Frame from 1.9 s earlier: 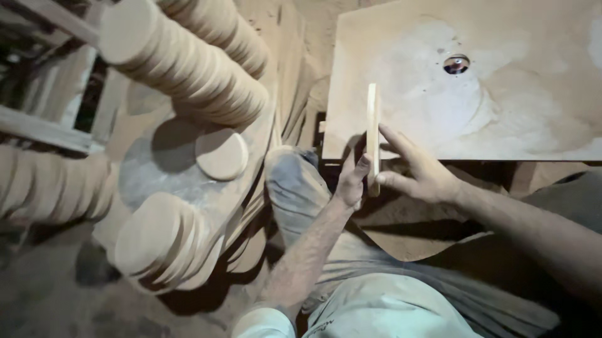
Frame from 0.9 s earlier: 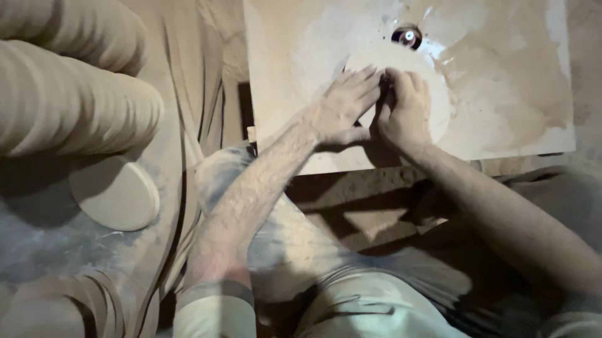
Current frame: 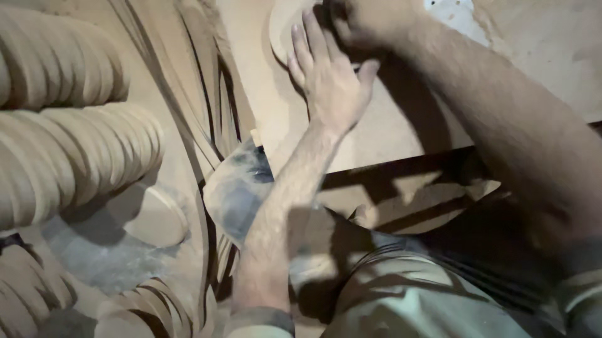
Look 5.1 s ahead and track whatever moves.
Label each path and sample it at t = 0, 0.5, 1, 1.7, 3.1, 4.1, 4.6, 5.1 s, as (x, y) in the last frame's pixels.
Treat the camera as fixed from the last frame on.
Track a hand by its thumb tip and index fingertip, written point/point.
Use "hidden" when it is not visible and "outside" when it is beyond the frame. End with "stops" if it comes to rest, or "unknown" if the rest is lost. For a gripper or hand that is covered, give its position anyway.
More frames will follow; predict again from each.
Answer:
oval wooden board: (325, 23) (330, 131) (313, 224) (236, 279) (80, 305) stops
oval wooden board: outside outside outside outside outside (358, 113) (336, 115) (349, 110)
left hand: (375, 63)/(319, 19) (353, 152)/(325, 104) (359, 221)/(319, 184) (297, 248)/(246, 232) outside outside/(182, 237) (283, 224)/(236, 144) (342, 219)/(339, 140)
right hand: (335, 18)/(337, 17) (344, 118)/(333, 107) (388, 201)/(370, 185) (323, 237)/(317, 214) (345, 253)/(336, 222) (430, 197)/(406, 121) (387, 158)/(389, 106) (375, 177)/(381, 121)

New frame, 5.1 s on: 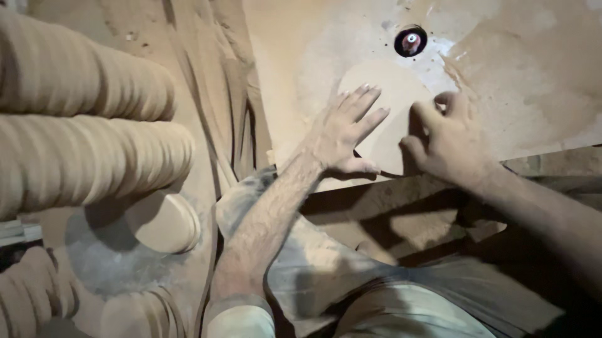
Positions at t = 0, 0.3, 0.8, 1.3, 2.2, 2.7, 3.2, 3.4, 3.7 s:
oval wooden board: (388, 117) (399, 116) (397, 114) (389, 116) (394, 114) (389, 102) (389, 91) (394, 90) (382, 88)
left hand: (376, 172)/(385, 106) (376, 171)/(396, 101) (377, 170)/(400, 96) (374, 171)/(401, 92) (403, 157)/(393, 80) (405, 146)/(376, 76) (405, 132)/(368, 71) (395, 111)/(380, 65) (394, 125)/(378, 65)
right hand: (405, 143)/(415, 101) (404, 179)/(416, 115) (401, 179)/(420, 120) (403, 180)/(414, 120) (429, 163)/(410, 124) (432, 140)/(407, 109) (434, 119)/(412, 96) (399, 94)/(397, 79) (391, 60)/(394, 56)

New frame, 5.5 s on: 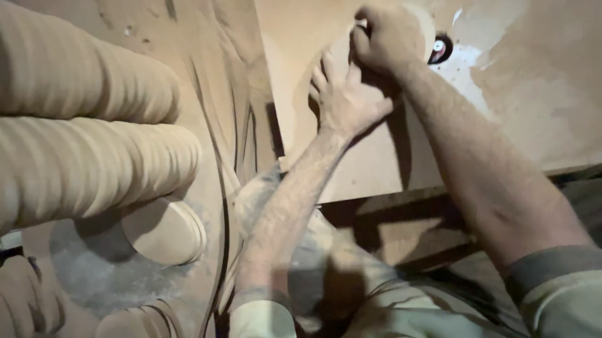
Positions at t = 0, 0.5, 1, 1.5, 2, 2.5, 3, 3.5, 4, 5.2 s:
oval wooden board: (372, 56) (381, 80) (334, 97) (343, 95) (364, 76) (368, 55) (373, 61) (363, 51) (363, 31) (367, 34)
left hand: (392, 103)/(355, 54) (392, 118)/(365, 66) (348, 120)/(319, 81) (357, 119)/(326, 79) (385, 117)/(337, 79) (365, 90)/(342, 54) (362, 90)/(361, 26) (364, 76)/(357, 29) (365, 63)/(352, 19) (372, 89)/(368, 41)

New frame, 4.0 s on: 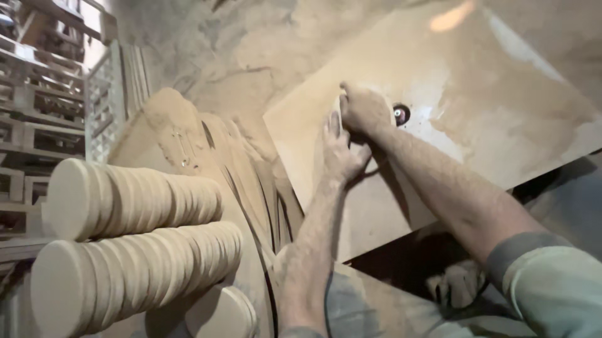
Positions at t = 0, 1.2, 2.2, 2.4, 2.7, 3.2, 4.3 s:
left hand: (371, 147)/(352, 122) (382, 163)/(367, 133) (390, 152)/(368, 138) (390, 159)/(369, 142) (379, 161)/(358, 129) (363, 162)/(344, 112) (383, 149)/(351, 134)
right hand: (341, 97)/(342, 86) (333, 108)/(334, 106) (330, 103)/(329, 99) (341, 107)/(340, 102) (348, 111)/(348, 106) (336, 118)/(334, 114) (339, 106)/(337, 101)

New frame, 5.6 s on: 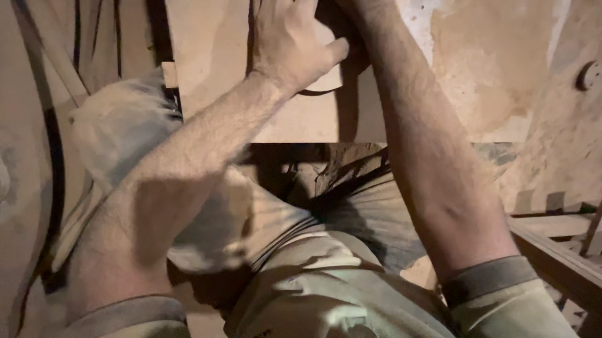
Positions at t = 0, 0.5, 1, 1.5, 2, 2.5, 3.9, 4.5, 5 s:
oval wooden board: (315, 23) (324, 24) (332, 24) outside outside outside outside (372, 26) outside

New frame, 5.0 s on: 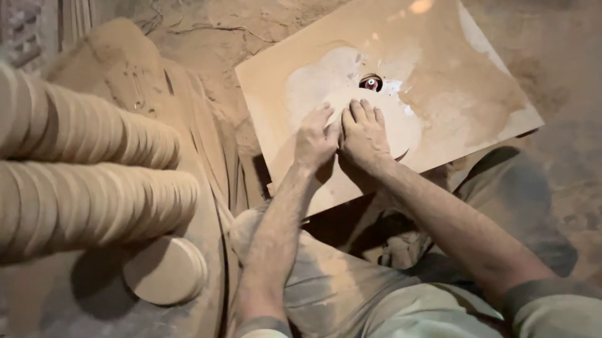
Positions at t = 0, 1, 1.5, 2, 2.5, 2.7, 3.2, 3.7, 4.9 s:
oval wooden board: (367, 127) (361, 128) (360, 124) (360, 118) (368, 128) (363, 159) (336, 192) (363, 206) (357, 232)
left hand: (335, 122)/(332, 109) (329, 123)/(319, 110) (330, 130)/(320, 116) (348, 154)/(334, 134) (386, 190)/(372, 157) (394, 229)/(367, 185) (332, 217)/(319, 200) (320, 196)/(312, 176) (361, 288)/(350, 265)
right hand: (343, 129)/(347, 108) (344, 125)/(340, 112) (334, 115)/(334, 109) (335, 102)/(331, 93) (330, 109)/(327, 100) (337, 131)/(331, 124) (363, 175)/(353, 163) (399, 198)/(391, 175) (386, 229)/(381, 198)

